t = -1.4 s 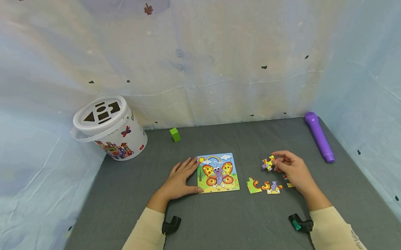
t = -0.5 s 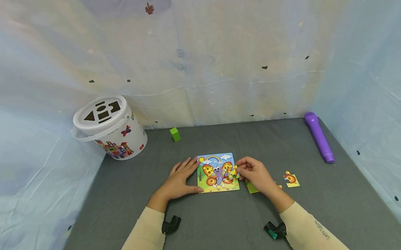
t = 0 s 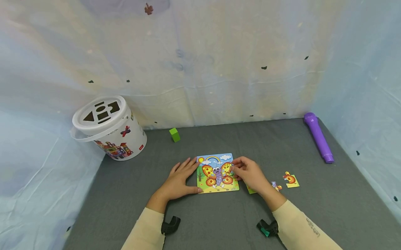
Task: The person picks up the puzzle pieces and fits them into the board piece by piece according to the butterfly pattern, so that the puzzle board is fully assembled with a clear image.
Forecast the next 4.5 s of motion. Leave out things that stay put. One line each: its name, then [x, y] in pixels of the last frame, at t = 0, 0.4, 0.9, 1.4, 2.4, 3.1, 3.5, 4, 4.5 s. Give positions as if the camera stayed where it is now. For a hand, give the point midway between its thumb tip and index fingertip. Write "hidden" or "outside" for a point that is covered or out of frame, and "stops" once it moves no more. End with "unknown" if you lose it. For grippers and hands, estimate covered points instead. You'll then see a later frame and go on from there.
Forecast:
green corner puzzle piece: [251, 190] [251, 190] [251, 190] [251, 190] [251, 190] [244, 182] [227, 185] [210, 180] [206, 182]
right hand: [229, 166] [221, 179] [220, 183] [233, 172] [251, 186] [242, 182] [227, 186] [210, 179] [207, 182]

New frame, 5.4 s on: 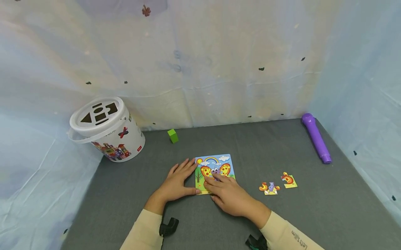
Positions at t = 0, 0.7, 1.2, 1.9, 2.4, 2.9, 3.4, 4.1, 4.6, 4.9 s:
purple butterfly-body puzzle piece: [270, 188] [270, 188] [270, 188] [270, 188] [269, 188] [254, 184] [236, 184] [216, 181] stops
right hand: [204, 193] [207, 190] [247, 170] [260, 184] [265, 190] [250, 181] [235, 184] [217, 182] [211, 196] [211, 199]

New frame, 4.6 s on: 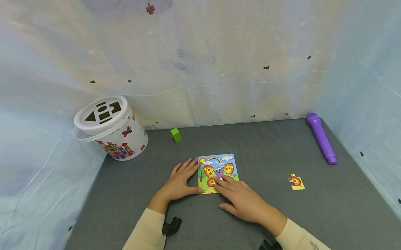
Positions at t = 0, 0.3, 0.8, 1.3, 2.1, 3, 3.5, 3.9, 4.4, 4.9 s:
orange lower-wing corner puzzle piece: [297, 182] [297, 182] [297, 182] [297, 182] [297, 182] [281, 183] [250, 185] [233, 181] stops
right hand: [214, 196] [214, 198] [221, 186] [257, 174] [294, 173] [282, 181] [250, 184] [235, 179] [226, 190] [225, 198]

